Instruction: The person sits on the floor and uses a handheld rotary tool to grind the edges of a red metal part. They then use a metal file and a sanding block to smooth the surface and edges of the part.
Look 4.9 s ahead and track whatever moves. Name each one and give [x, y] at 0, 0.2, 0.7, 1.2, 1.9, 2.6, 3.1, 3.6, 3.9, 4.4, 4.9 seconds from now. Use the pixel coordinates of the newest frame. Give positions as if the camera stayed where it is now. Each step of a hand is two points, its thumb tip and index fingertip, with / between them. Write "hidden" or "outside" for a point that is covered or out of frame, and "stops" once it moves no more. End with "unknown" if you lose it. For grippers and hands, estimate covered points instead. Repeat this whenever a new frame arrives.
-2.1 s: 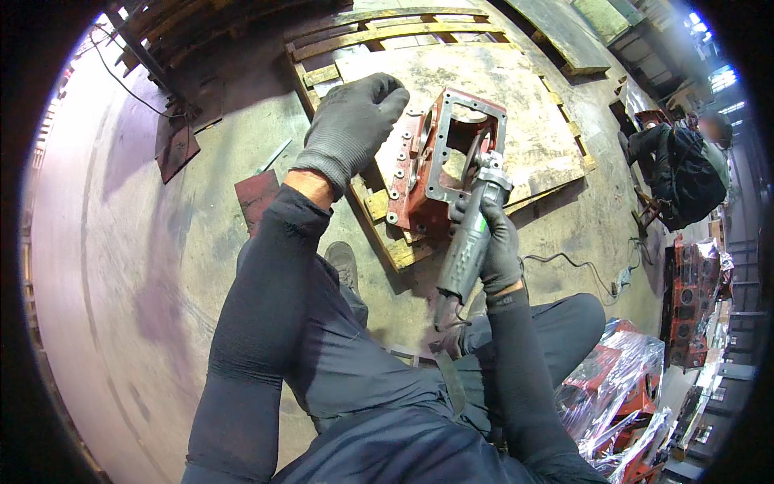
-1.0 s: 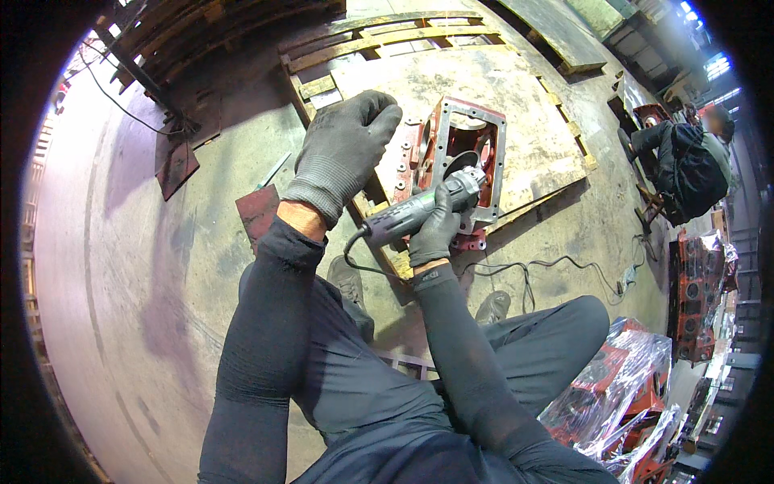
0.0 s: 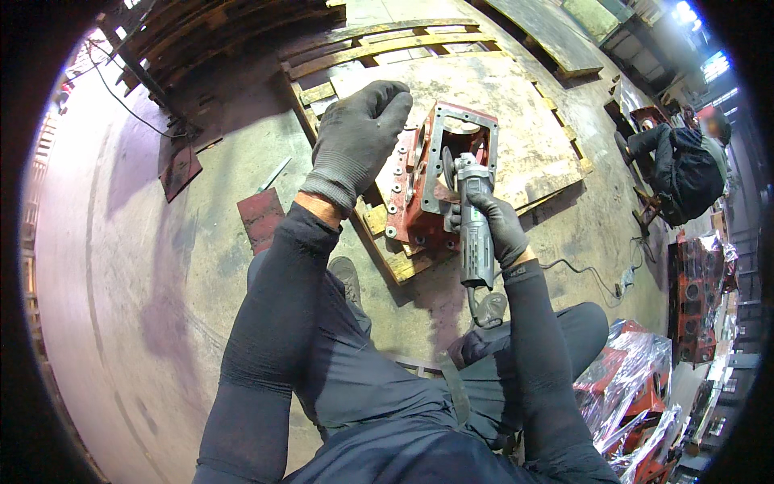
grey corded angle grinder: [474, 215] [471, 221] [474, 209] [451, 195] [513, 190] [507, 163] [519, 190] [491, 172] [487, 172] [496, 191] [469, 188]
right hand: [476, 195]/[462, 198] [471, 202]/[458, 206] [483, 188]/[464, 189] [461, 172]/[450, 171] [501, 173]/[497, 182] [475, 149]/[481, 165] [505, 168]/[501, 179] [484, 147]/[475, 159] [482, 146]/[473, 156] [487, 165]/[479, 185] [477, 159]/[461, 168]

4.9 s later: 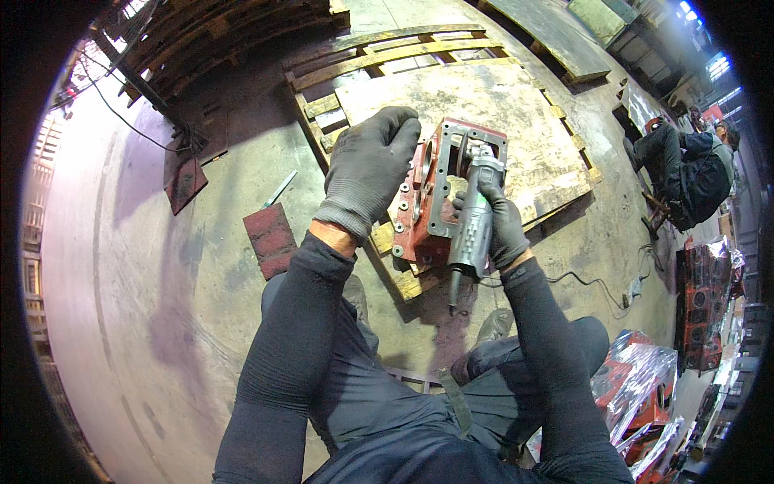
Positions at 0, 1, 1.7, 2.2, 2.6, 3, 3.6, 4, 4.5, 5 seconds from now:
grey corded angle grinder: [476, 211] [438, 174] [504, 176] [479, 164] [498, 167] [510, 196] [473, 202] [465, 195] [477, 204] [603, 255]
left hand: [415, 125]/[408, 121] [410, 123]/[407, 118] [414, 126]/[409, 121] [417, 128]/[411, 126] [417, 131]/[413, 127] [419, 129]/[415, 127] [418, 135]/[415, 134] [423, 135]/[419, 133] [416, 132]/[412, 131] [420, 154]/[415, 144]
right hand: [485, 182]/[469, 189] [449, 155]/[448, 159] [497, 200]/[517, 173] [492, 190]/[497, 151] [509, 195]/[516, 154] [498, 204]/[511, 193] [480, 185]/[480, 187] [472, 179]/[473, 179] [487, 184]/[477, 183] [627, 232]/[605, 220]

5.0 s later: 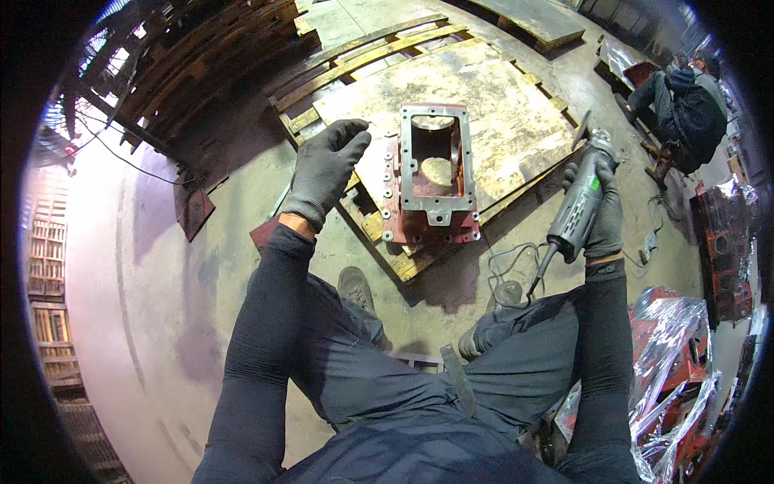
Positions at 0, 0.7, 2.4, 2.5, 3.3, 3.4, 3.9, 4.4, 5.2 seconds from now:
grey corded angle grinder: [583, 196] [594, 210] [497, 223] [497, 223] [501, 210] [518, 204] [547, 196] [560, 208] [545, 209]
left hand: [365, 135]/[364, 129] [554, 448]/[597, 414] [351, 183]/[355, 172] [354, 187]/[357, 173] [361, 194]/[357, 176] [372, 199]/[363, 179] [330, 220]/[320, 201] [297, 316]/[292, 317] [323, 327]/[317, 329]
right hand: [600, 165]/[578, 160] [613, 175]/[597, 167] [489, 197]/[480, 208] [488, 197]/[479, 209] [498, 180]/[480, 187] [517, 173]/[500, 178] [558, 162]/[540, 162] [564, 173]/[546, 177] [550, 176]/[538, 178]

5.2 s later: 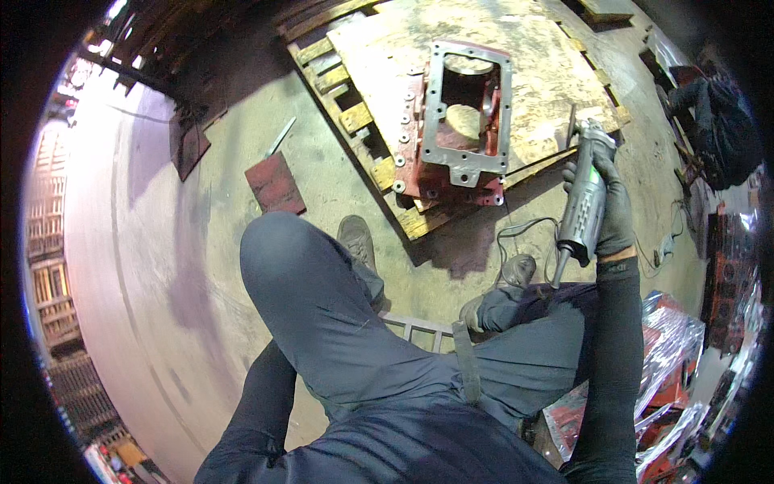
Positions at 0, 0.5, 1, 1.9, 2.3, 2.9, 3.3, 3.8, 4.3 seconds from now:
grey corded angle grinder: [585, 194] [662, 216] [683, 222] [665, 215] [666, 207] [661, 197] [654, 200] [655, 198] [643, 190]
red cast metal gearbox housing: [456, 125] [456, 125] [459, 120] [458, 133] [472, 134] [472, 134] [472, 134] [472, 134] [464, 132]
left hand: [317, 279]/[311, 280] [323, 90]/[324, 86] [500, 150]/[467, 130] [492, 156]/[467, 144] [479, 104]/[460, 105] [494, 146]/[473, 134] [495, 129]/[471, 120] [508, 117]/[479, 117] [508, 117]/[485, 115]
right hand: [600, 159]/[582, 156] [637, 163]/[615, 153] [647, 168]/[628, 156] [633, 159]/[615, 151] [659, 164]/[637, 142] [646, 151]/[611, 146] [644, 155]/[617, 147] [641, 156]/[613, 149] [622, 157]/[602, 151]

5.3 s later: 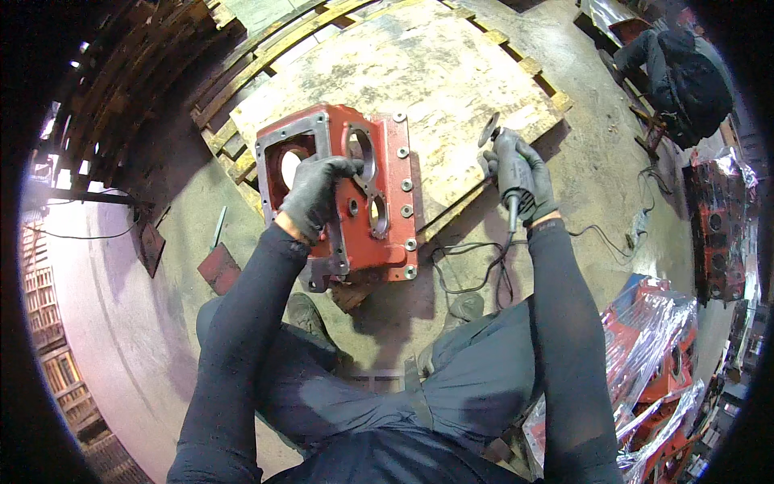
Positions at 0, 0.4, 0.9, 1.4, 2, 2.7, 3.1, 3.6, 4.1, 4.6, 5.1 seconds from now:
grey corded angle grinder: [510, 167] [460, 117] [484, 169] [471, 194] [426, 218] [426, 218] [426, 218] [426, 218] [426, 218] [465, 197] [336, 309]
red cast metal gearbox housing: [339, 194] [305, 188] [304, 190] [278, 202] [284, 196] [301, 197] [322, 159] [337, 182] stops
left hand: [344, 166]/[353, 164] [255, 165]/[270, 154] [249, 164]/[266, 154] [229, 176]/[249, 166] [224, 177]/[243, 169] [251, 158]/[270, 154] [275, 193]/[301, 179] [308, 224]/[343, 210] [376, 265]/[392, 286] [376, 289]/[364, 284] [406, 329]/[393, 308]
right hand: [520, 142]/[499, 136] [486, 114]/[453, 110] [478, 170]/[476, 176] [482, 185]/[486, 193] [466, 169]/[471, 167] [360, 175]/[357, 177] [357, 129]/[348, 113] [355, 142]/[339, 126] [511, 193]/[522, 204] [489, 205]/[504, 209] [520, 227]/[513, 224]

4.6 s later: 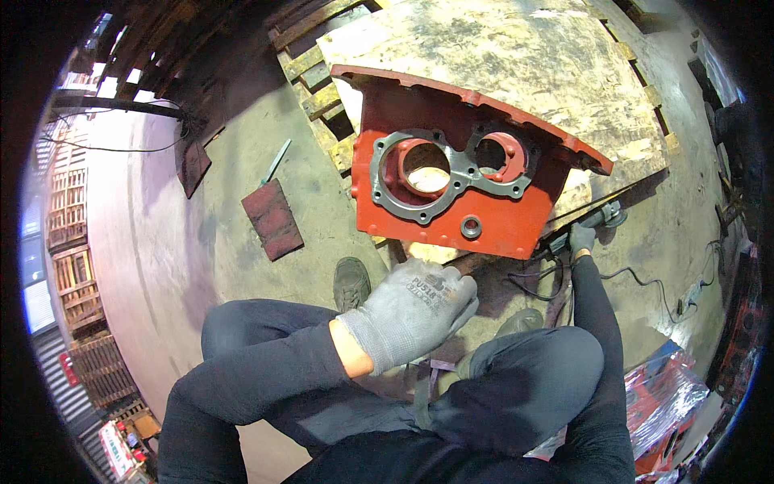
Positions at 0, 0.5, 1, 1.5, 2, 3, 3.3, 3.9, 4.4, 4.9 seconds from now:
grey corded angle grinder: [583, 226] [549, 452] hidden outside outside outside outside [190, 458] [177, 482] [240, 473]
left hand: [470, 307]/[457, 296] [488, 360]/[480, 332] [558, 470]/[570, 396] [506, 403]/[508, 338] [506, 394]/[493, 338] [497, 409]/[488, 370] [474, 421]/[459, 392] [460, 401]/[466, 394] [460, 400]/[465, 390] [462, 397]/[468, 385]
right hand: [571, 222]/[581, 230] [610, 268]/[601, 260] [633, 433]/[629, 363] [568, 294]/[556, 260] [585, 266]/[553, 250] [520, 295]/[532, 272] [506, 312]/[525, 289] [483, 304]/[512, 268] [508, 327]/[538, 290] [488, 301]/[499, 287]

